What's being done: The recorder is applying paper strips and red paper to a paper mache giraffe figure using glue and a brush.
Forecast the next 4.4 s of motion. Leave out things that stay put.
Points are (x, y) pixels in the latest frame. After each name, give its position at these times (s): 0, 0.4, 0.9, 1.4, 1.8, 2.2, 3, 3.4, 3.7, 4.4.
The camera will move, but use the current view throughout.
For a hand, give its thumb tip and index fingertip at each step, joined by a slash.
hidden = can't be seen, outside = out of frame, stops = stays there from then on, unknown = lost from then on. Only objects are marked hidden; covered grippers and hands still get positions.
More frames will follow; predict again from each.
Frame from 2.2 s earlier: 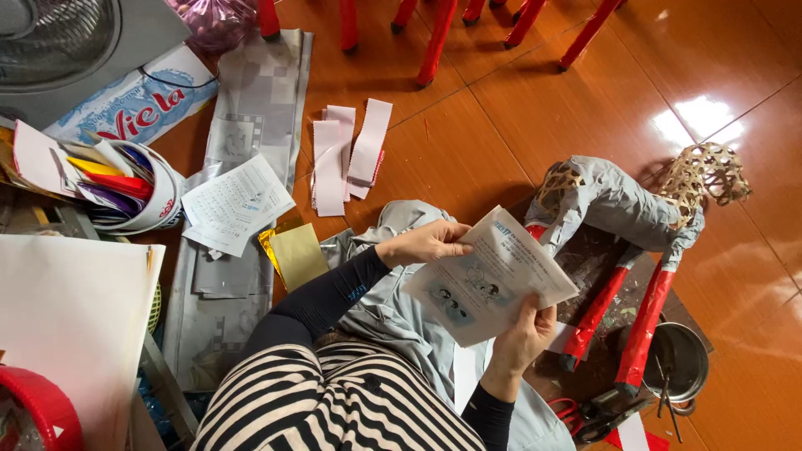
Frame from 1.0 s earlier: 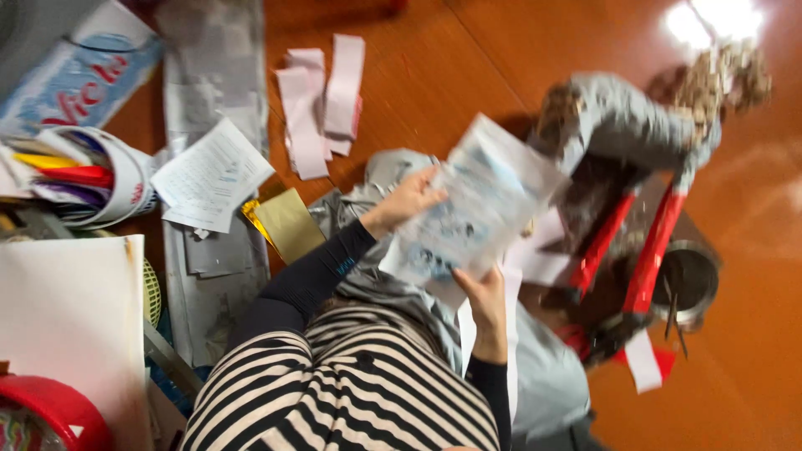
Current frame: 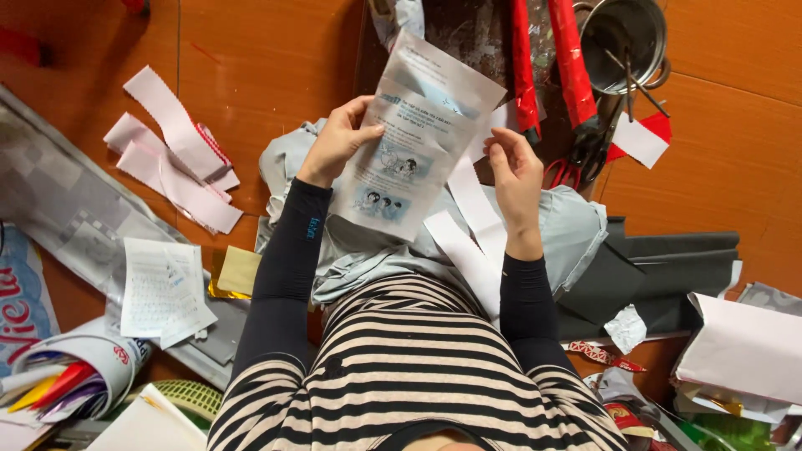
white printed page with blue pictures: (414, 138) (417, 145) (408, 104) (427, 113) (425, 112) (424, 128) (403, 128) (399, 113) (413, 102) (424, 105)
paper mache giraffe figure: (476, 19) (476, 19) (476, 19) (476, 19) (476, 19) (476, 19) outside outside outside (420, 1)
left hand: (384, 128)/(390, 103) (411, 149)/(434, 92) (366, 113)/(325, 76) (393, 82)/(391, 85) (403, 63)/(389, 77) (395, 75)/(386, 82) (396, 71)/(388, 80) (423, 100)/(408, 66) (422, 94)/(404, 66) (431, 105)/(431, 97)
right hand: (493, 147)/(490, 133) (429, 148)/(426, 105) (455, 143)/(452, 138) (448, 164)/(448, 157) (448, 162)/(462, 147) (396, 71)/(416, 29) (400, 69)/(417, 45) (406, 66)/(417, 46) (440, 45)/(406, 55) (459, 108)/(445, 108)

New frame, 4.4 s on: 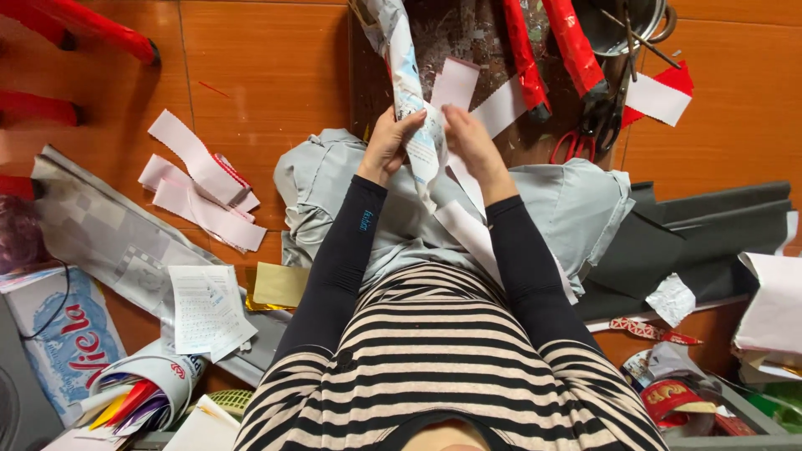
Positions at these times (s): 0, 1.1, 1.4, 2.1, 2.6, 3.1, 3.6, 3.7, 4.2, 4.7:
white printed page with blue pictures: (415, 113) (409, 100) (406, 100) (405, 106) (404, 97) (401, 83) (398, 82) (397, 83) (395, 82) (389, 68)
paper mache giraffe figure: (386, 18) (377, 31) (376, 31) (382, 40) (381, 38) (377, 35) (376, 36) (375, 38) (375, 37) (361, 3)
left hand: (421, 112)/(421, 103) (419, 118)/(428, 112) (421, 117)/(425, 115) (420, 117)/(422, 107) (415, 117)/(423, 107) (402, 103)/(414, 93) (412, 107)/(413, 93) (410, 104)/(414, 97) (407, 102)/(412, 100) (404, 98)/(409, 100)
right hand: (452, 108)/(441, 109) (428, 150)/(419, 135) (420, 173)/(416, 155) (449, 142)/(443, 127) (417, 154)/(413, 136) (410, 121)/(424, 120) (418, 121)/(424, 115) (415, 119)/(415, 112) (398, 97)/(410, 102) (398, 71)/(403, 75)

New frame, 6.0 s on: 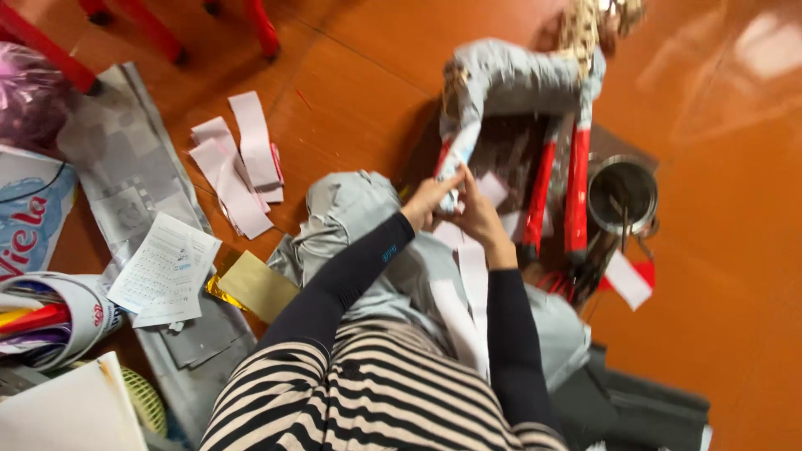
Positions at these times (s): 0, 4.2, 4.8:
paper mache giraffe figure: (524, 81) (545, 76) (545, 76)
left hand: (460, 173)/(462, 188) (383, 149)/(383, 151) (310, 162)/(311, 160)

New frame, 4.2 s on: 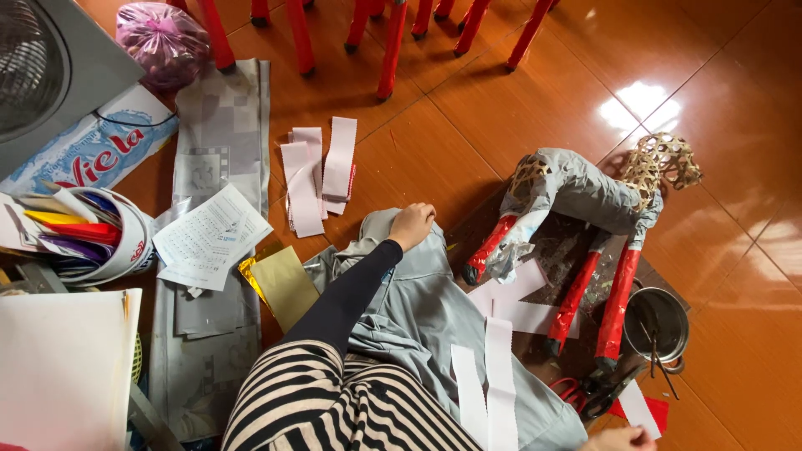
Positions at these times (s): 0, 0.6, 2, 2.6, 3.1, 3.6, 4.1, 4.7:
black paper piece: hidden hidden hidden outside outside outside outside (616, 344)
left hand: (434, 215)/(433, 216) (367, 202)/(368, 201) (378, 211)/(379, 208) (403, 238)/(399, 233) (402, 240)/(397, 237) (557, 375)/(542, 388) outside (539, 373)/(571, 347)

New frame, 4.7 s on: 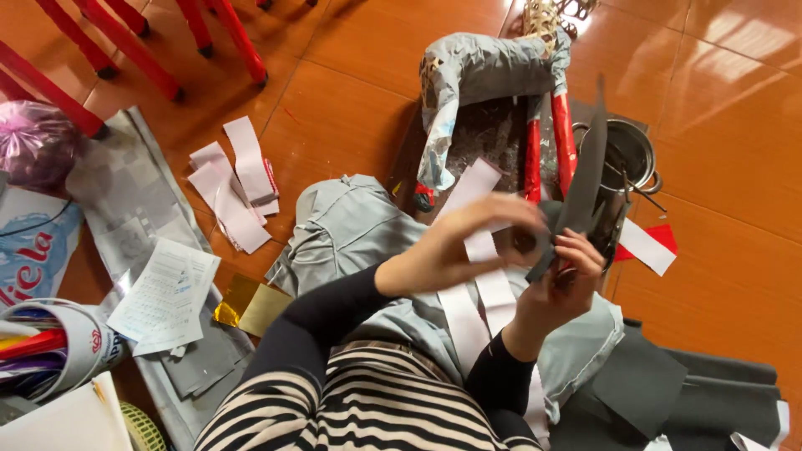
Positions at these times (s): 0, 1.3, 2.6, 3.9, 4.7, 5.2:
black paper piece: (576, 200) (544, 252) (449, 249) (433, 201) (437, 207) (442, 221)
paper mache giraffe figure: (495, 69) (495, 69) (495, 69) (457, 137) (454, 140) (446, 144)
left hand: (508, 271)/(523, 232) (491, 263)/(485, 235) (413, 247)/(406, 217) (435, 215)/(436, 208) (451, 201)/(437, 183) (458, 206)/(445, 184)
right hand: (554, 256)/(561, 252) (551, 313)/(569, 297) (475, 257)/(476, 242) (459, 198)/(464, 201) (451, 189)/(464, 175) (445, 199)/(458, 178)

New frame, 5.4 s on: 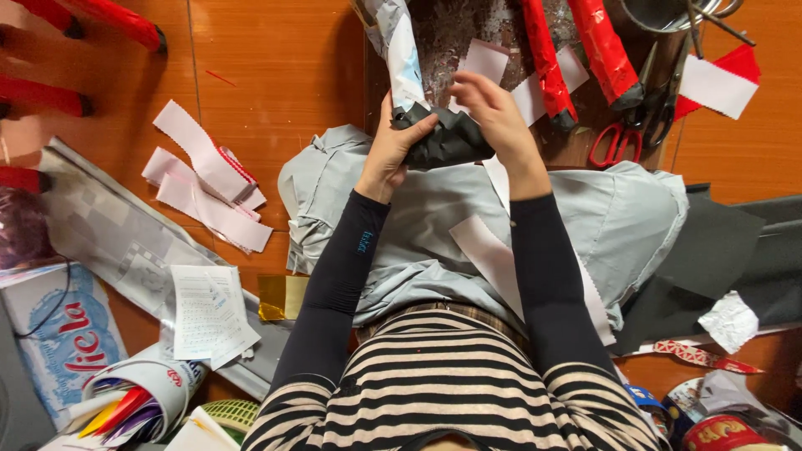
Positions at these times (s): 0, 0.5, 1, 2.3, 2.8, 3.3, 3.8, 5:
black paper piece: (441, 138) (445, 132) (422, 129) (413, 136) (408, 139) (408, 146) (408, 153) (419, 136)
long red paper strip with white back: (576, 263) (576, 263) (576, 263) (576, 263) (576, 263) (581, 227) outside outside
paper mache giraffe figure: (388, 19) (386, 18) (388, 22) (389, 28) (393, 33) outside outside outside
left hand: (433, 117)/(409, 81) (433, 118)/(414, 90) (422, 109)/(421, 90) (426, 119)/(423, 109) (423, 117)/(418, 108) (421, 126)/(420, 120) (425, 141)/(420, 123) (434, 117)/(435, 105)
right hand: (464, 94)/(455, 78) (424, 150)/(416, 131) (435, 85)/(462, 54) (430, 143)/(442, 98) (477, 141)/(483, 117) (535, 168)/(539, 160) outside (612, 63)/(611, 32)

